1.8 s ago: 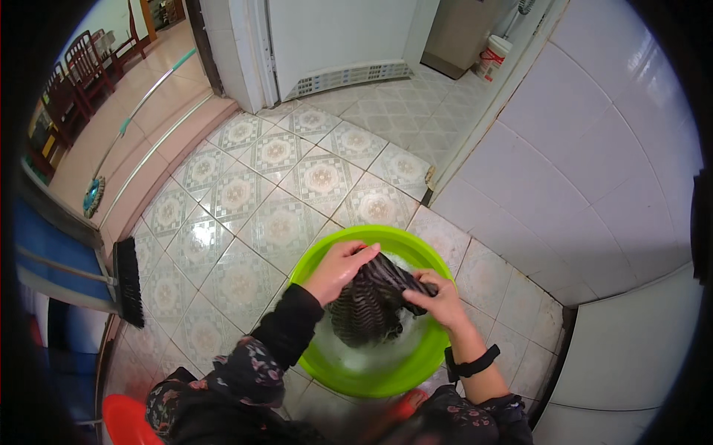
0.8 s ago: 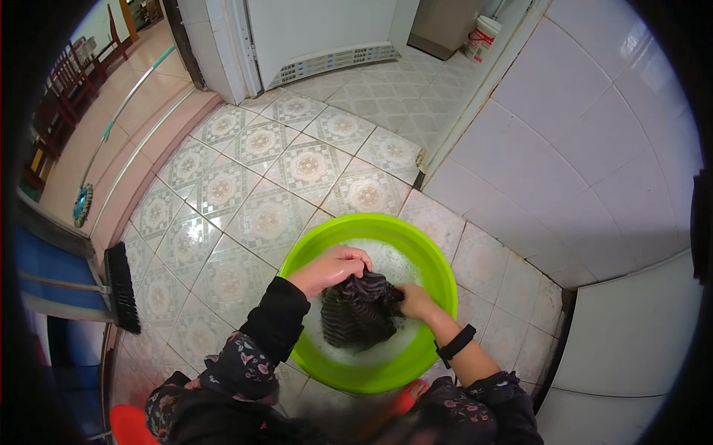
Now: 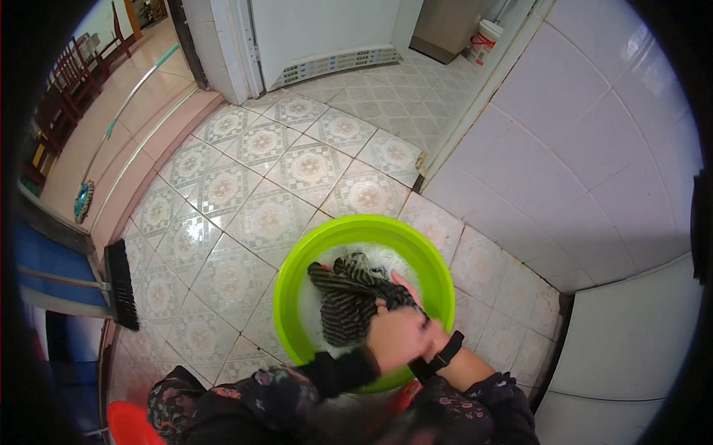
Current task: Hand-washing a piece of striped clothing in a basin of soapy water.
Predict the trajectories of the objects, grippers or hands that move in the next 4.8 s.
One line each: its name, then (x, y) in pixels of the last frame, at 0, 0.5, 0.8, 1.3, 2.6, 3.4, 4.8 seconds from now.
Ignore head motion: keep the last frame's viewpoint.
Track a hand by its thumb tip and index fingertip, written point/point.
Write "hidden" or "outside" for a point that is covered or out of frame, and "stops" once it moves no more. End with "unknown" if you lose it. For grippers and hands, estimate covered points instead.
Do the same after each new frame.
dark striped garment: (354, 299) (365, 308) (350, 300) (346, 296) (376, 298) (370, 314) (378, 292)
left hand: (423, 305)/(409, 309) (363, 261)/(357, 276) (422, 312)/(413, 314) (402, 302)/(395, 306) (360, 292)/(350, 278) (360, 290)/(357, 271) (363, 290)/(367, 269)
right hand: (397, 277)/(378, 286) (376, 290)/(361, 291) (396, 272)/(378, 279) (382, 283)/(370, 289) (448, 290)/(436, 283) (390, 291)/(385, 278) (396, 276)/(395, 258)

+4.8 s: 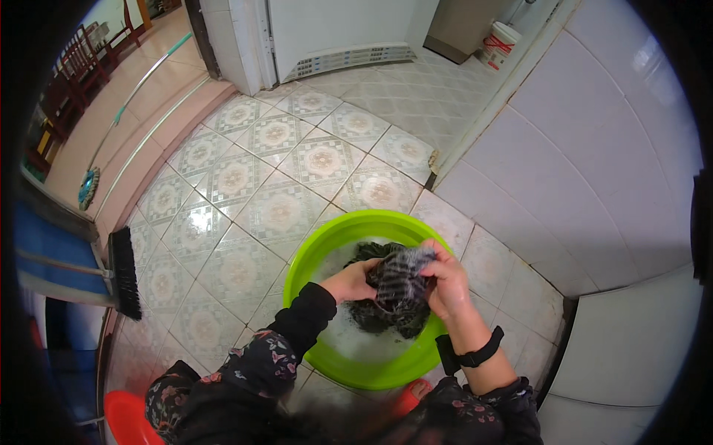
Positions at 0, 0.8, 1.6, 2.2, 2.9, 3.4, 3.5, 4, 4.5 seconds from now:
dark striped garment: (396, 289) (400, 291) (394, 295) (388, 286) (385, 303) (369, 307) (366, 311) (360, 303) (386, 308)
left hand: (379, 286)/(384, 265) (401, 272)/(389, 282) (380, 261)/(373, 274) (437, 304)/(424, 301) (378, 272)/(369, 252) (340, 240)/(337, 229) stops
right hand: (417, 273)/(417, 255) (396, 276)/(384, 277) (393, 287)/(379, 283) (426, 263)/(401, 266) (398, 298)/(422, 272) (358, 306)/(376, 275) (365, 294)/(373, 271) (385, 333)/(391, 302) (357, 321)/(362, 312)

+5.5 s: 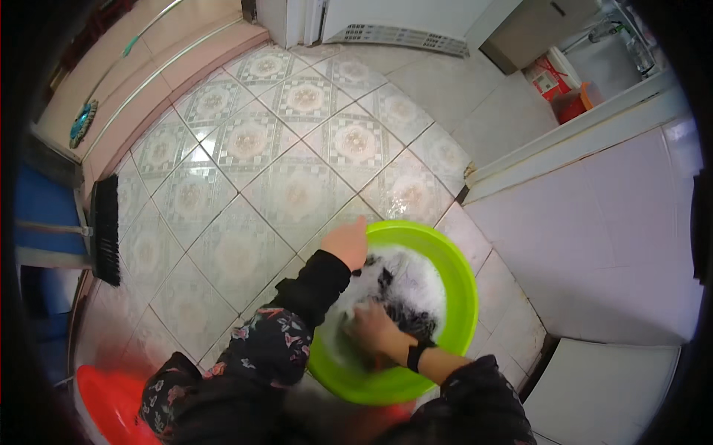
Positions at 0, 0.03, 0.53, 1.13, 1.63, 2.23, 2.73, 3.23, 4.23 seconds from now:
dark striped garment: (392, 323) (392, 323) (362, 308) (375, 311) (373, 301) (374, 318) (378, 302) (370, 310) (374, 303)
right hand: (353, 337)/(352, 324) (352, 331)/(352, 321) (387, 335)/(393, 321) (343, 326)/(333, 308) (391, 334)/(396, 319) (350, 321)/(346, 302) (390, 328)/(403, 314) (360, 331)/(361, 302) (372, 323)/(372, 296)

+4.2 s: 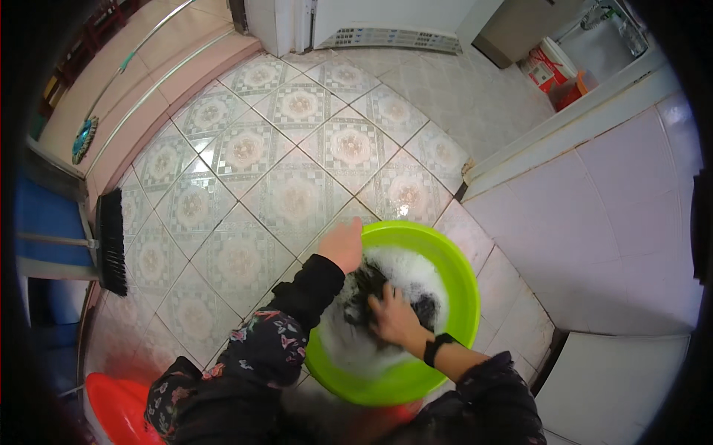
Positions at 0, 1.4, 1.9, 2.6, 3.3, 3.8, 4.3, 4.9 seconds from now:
dark striped garment: (377, 305) (385, 312) (378, 315) (379, 315) (373, 319) (368, 331) (368, 324) (363, 314)
right hand: (374, 324)/(374, 297) (381, 272)/(388, 273) (384, 342)/(388, 319) (404, 335)/(410, 319) (356, 295)/(357, 283) (392, 364)/(382, 339) (349, 297)/(359, 290) (400, 300)/(400, 294)

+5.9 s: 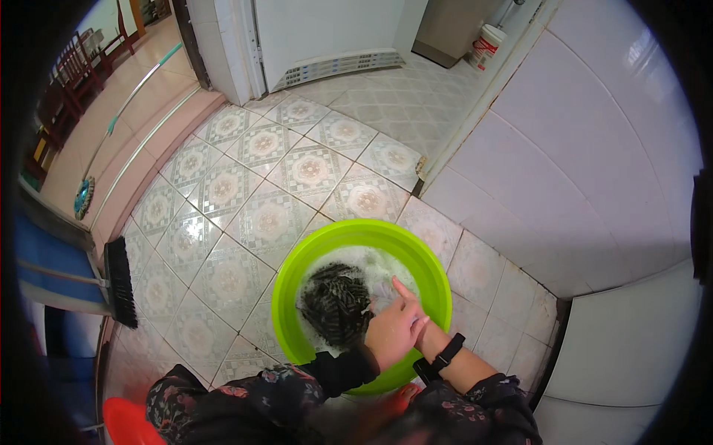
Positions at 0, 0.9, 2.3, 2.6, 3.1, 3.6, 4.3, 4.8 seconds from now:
dark striped garment: (335, 304) (335, 304) (335, 304) (352, 316) (364, 298) (355, 317) (369, 312) (367, 311)
light grey cloth: (384, 295) (401, 290) (392, 275) (377, 270) (377, 270) (377, 270) (377, 270) hidden
left hand: (418, 316)/(409, 308) (390, 286)/(385, 277) (384, 263)/(371, 263) (349, 280)/(331, 272) (411, 298)/(398, 301) (354, 293)/(343, 290) (416, 307)/(403, 309) (363, 303)/(358, 265)
right hand: (394, 281)/(376, 289) (408, 288)/(402, 295) (406, 273)/(394, 273) (399, 287)/(391, 297) (401, 282)/(382, 289) (359, 343)/(360, 323) (402, 294)/(381, 300) (384, 331)/(392, 299)

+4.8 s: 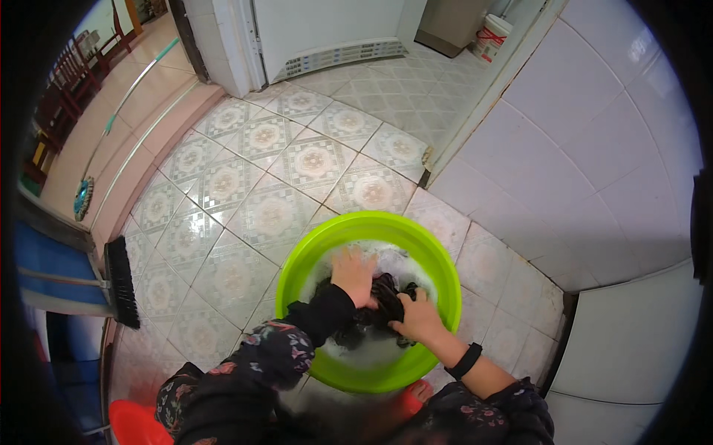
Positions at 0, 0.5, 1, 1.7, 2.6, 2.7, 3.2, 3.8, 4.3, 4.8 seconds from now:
dark striped garment: (375, 308) (374, 315) (415, 327) (414, 305) (427, 320) (427, 320) (443, 309) (430, 313) (415, 308) (426, 295)
left hand: (370, 298)/(365, 259) (364, 315)/(351, 299) (390, 327)/(407, 295) (345, 257)/(362, 254) (360, 267)/(378, 265) (359, 267)/(378, 266) (356, 255)/(380, 247) (352, 261)/(375, 260) (353, 268)/(374, 267) (360, 265)/(381, 267)
right hand: (392, 327)/(400, 294) (398, 295)/(407, 287) (408, 280)/(383, 282) (422, 254)/(395, 256) (407, 267)/(397, 265) (406, 269)/(398, 264) (422, 256)/(386, 260) (406, 259)/(394, 259) (395, 269)/(403, 263) (421, 275)/(434, 270)

